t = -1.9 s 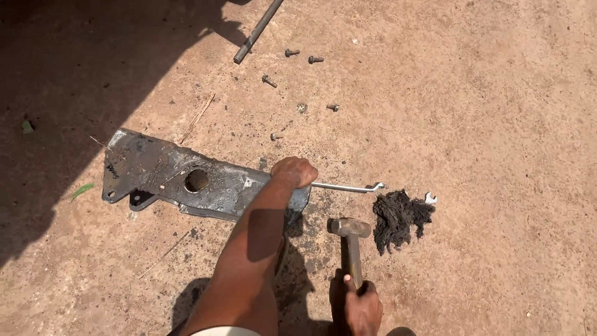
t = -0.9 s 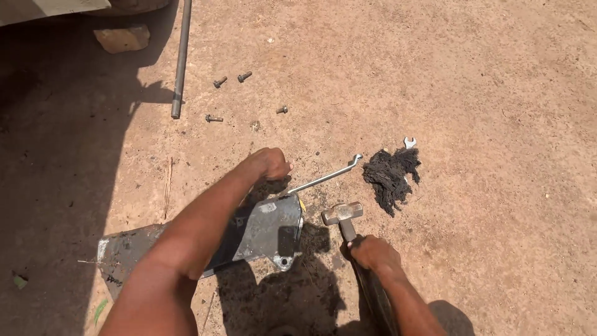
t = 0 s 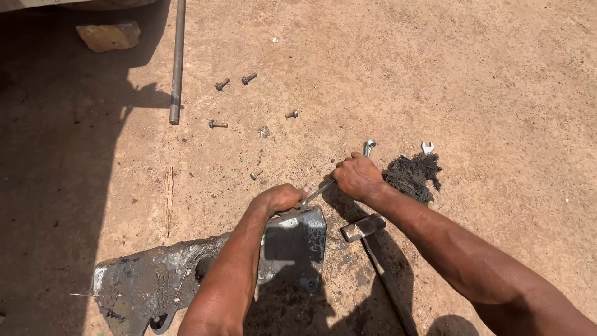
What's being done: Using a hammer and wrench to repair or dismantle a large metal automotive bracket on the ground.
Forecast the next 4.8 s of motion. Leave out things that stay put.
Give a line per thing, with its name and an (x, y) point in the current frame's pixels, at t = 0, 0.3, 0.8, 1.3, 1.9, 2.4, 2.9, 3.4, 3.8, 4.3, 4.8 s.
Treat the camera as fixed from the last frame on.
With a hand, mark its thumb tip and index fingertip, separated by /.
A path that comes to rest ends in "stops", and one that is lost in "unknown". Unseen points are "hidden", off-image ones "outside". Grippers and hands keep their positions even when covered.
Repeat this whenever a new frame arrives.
sledge hammer with wooden handle: (376, 261) (376, 261) (361, 257) (381, 228) (343, 179) (358, 189) (360, 210) (396, 234) (397, 251) stops
long silver ring wrench: (331, 184) (328, 186) (329, 175) (335, 175) (339, 172) (343, 179) (349, 213) (343, 245) (335, 239) (339, 199) (335, 195)
left hand: (306, 192)/(301, 206) (304, 184)/(298, 191) (327, 211)/(300, 202) (316, 210)/(302, 213) (315, 206)/(307, 201) (321, 201)/(313, 203) (321, 205)/(311, 209) (311, 214)/(308, 218) (314, 219)/(304, 224) (310, 219)/(302, 221) (309, 218)/(300, 223)
right hand: (341, 179)/(340, 181) (338, 179)/(331, 180) (359, 269)/(378, 256) (384, 239)/(384, 231) (372, 194)/(372, 190) (382, 186)/(381, 189) (372, 211)/(375, 223) (402, 240)/(415, 248) (341, 255)/(349, 240) (353, 195)/(344, 193) (356, 188)/(341, 187)

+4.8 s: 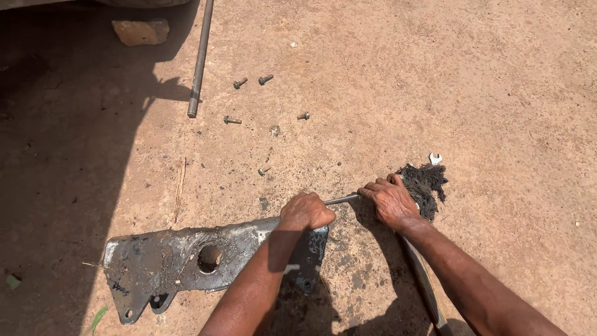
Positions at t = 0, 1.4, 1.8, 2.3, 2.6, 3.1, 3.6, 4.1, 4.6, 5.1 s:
sledge hammer with wooden handle: (412, 256) (412, 256) (412, 256) (412, 256) (412, 256) (412, 256) (421, 227) (421, 227) (392, 199) (397, 200)
long silver ring wrench: (353, 197) (337, 183) (342, 177) (336, 178) (350, 189) (341, 187) (360, 178) (357, 175) (356, 174) (366, 174)
left hand: (325, 218)/(316, 222) (324, 214)/(313, 215) (331, 211)/(316, 213) (321, 214)/(312, 215) (325, 207)/(316, 210) (321, 213)/(320, 208) (336, 204)/(323, 205) (339, 203)/(324, 197) (338, 195)/(327, 198) (342, 197)/(331, 192)
right hand: (375, 191)/(359, 189) (347, 178)/(343, 181) (362, 184)/(359, 160) (341, 175)/(345, 175) (369, 183)/(363, 186) (360, 178)/(359, 180) (412, 223)/(434, 212) (422, 235)/(427, 239) (399, 199)/(405, 199) (403, 198)/(409, 195)

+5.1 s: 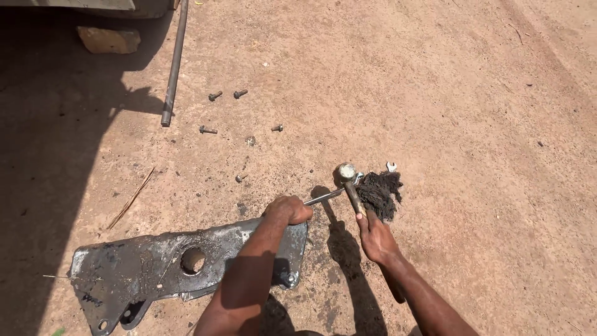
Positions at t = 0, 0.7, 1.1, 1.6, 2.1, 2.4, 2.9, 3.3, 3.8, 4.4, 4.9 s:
sledge hammer with wooden handle: (360, 213) (360, 242) (360, 256) (355, 264) (355, 264) (355, 264) (358, 265) (368, 242) (347, 194) (360, 189) (363, 212)
long silver ring wrench: (326, 196) (326, 207) (325, 202) (319, 204) (317, 199) (315, 201) (324, 196) (325, 192) (327, 189) (328, 199) (329, 200)
left hand: (305, 218)/(294, 214) (302, 217)/(292, 220) (303, 220)/(292, 225) (299, 224)/(292, 228) (297, 224)/(290, 226) (298, 222)/(290, 225) (302, 220)/(292, 222) (310, 218)/(295, 217) (309, 214)/(297, 213) (309, 217)/(297, 217) (309, 221)/(296, 218)
right hand: (363, 213)/(366, 212) (356, 244)/(365, 240) (364, 243)/(373, 242) (323, 209)/(324, 207) (323, 196)/(317, 197) (324, 197)/(316, 197) (354, 273)/(369, 274) (372, 250)/(368, 261) (355, 200)/(359, 218) (364, 194)/(364, 212) (364, 206)/(363, 220)

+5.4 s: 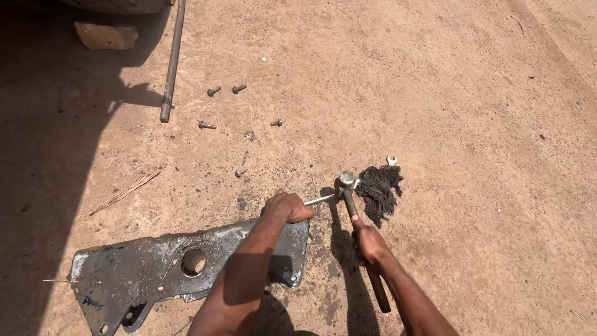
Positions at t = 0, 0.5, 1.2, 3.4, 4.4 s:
sledge hammer with wooden handle: (356, 219) (371, 253) (357, 247) (369, 199) (379, 162)
long silver ring wrench: (324, 198) (325, 200) (317, 203) (333, 182) (325, 194)
right hand: (365, 215)/(360, 232) (371, 254)/(385, 262) (315, 204)/(316, 202) (372, 200)/(382, 199) (379, 175)/(371, 190)

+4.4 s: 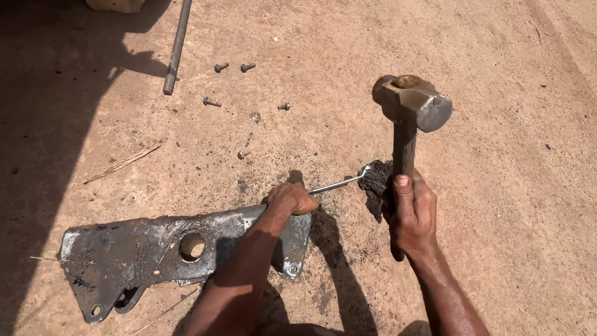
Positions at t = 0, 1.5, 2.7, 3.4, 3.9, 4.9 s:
sledge hammer with wooden handle: (403, 163) (365, 244) (365, 244) (365, 244) (369, 259) (387, 187)
long silver ring wrench: (332, 186) (322, 188) (323, 184) (329, 183) (335, 183) (328, 164)
left hand: (313, 206)/(297, 207) (303, 210)/(297, 210) (306, 207)/(297, 208) (312, 208)/(298, 210) (317, 208)/(301, 201) (320, 195)/(297, 187)
right hand: (399, 176)/(385, 189) (322, 188)/(323, 187) (329, 181)/(323, 182) (364, 211)/(371, 197) (370, 279)/(384, 276) (384, 215)/(382, 209)

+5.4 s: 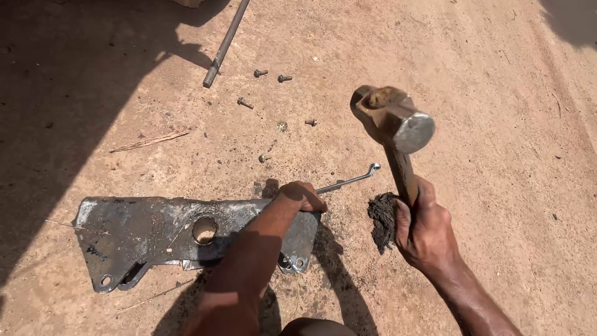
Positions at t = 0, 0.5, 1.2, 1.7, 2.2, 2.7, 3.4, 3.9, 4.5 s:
sledge hammer with wooden handle: (403, 173) (448, 164) (445, 174) (436, 165) (394, 232) (485, 238) (485, 238) (485, 238) (409, 255)
long silver ring wrench: (341, 184) (344, 191) (347, 196) (345, 197) (340, 199) (353, 199) (344, 197) (342, 194) (350, 192)
left hand: (326, 209)/(306, 206) (321, 212)/(309, 207) (329, 214)/(312, 206) (327, 216)/(309, 210) (325, 216)/(307, 213) (326, 215)/(315, 215) stops
right hand: (403, 199)/(411, 178) (418, 193)/(428, 172) (413, 204)/(422, 191) (393, 201)/(400, 197) (371, 255)/(378, 253) (371, 213)/(378, 202) (346, 197)/(342, 195) (344, 195)/(334, 193) (392, 231)/(403, 224)

